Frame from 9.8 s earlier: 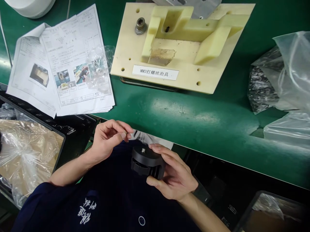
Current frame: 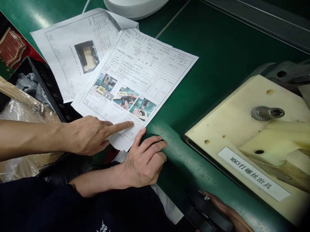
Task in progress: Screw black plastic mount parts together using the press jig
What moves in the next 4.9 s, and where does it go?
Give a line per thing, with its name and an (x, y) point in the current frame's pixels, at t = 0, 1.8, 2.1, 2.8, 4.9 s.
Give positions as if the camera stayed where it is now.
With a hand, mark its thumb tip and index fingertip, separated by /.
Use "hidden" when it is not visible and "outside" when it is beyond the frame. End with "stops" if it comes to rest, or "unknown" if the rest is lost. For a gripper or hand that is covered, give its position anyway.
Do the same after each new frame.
left hand: (119, 141)/(134, 122) (163, 154)/(165, 156) (163, 154)/(164, 155) (154, 155)/(157, 162) (148, 150)/(157, 157)

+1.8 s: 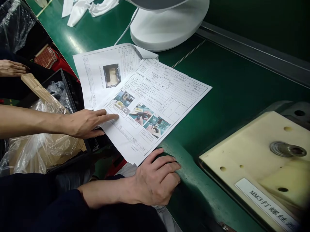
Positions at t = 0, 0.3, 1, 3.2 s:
left hand: (175, 176)/(176, 179) (174, 176)/(175, 178) (168, 175)/(172, 182) (162, 168)/(171, 177)

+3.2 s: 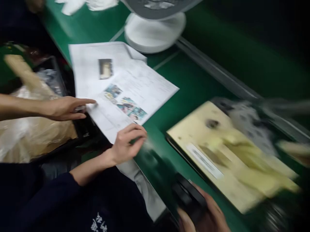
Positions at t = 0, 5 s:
black plastic mount: (189, 198) (248, 166)
left hand: (143, 136)/(149, 141) (180, 179)/(177, 184)
right hand: (177, 205)/(206, 203) (186, 183)/(184, 185)

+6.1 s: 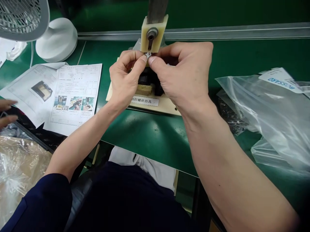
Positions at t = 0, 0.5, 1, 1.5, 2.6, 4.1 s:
left hand: (150, 50)/(143, 63) (153, 49)/(143, 63) (154, 51)/(146, 64) (150, 52)/(145, 66) (157, 52)/(154, 43) (148, 53)/(146, 53)

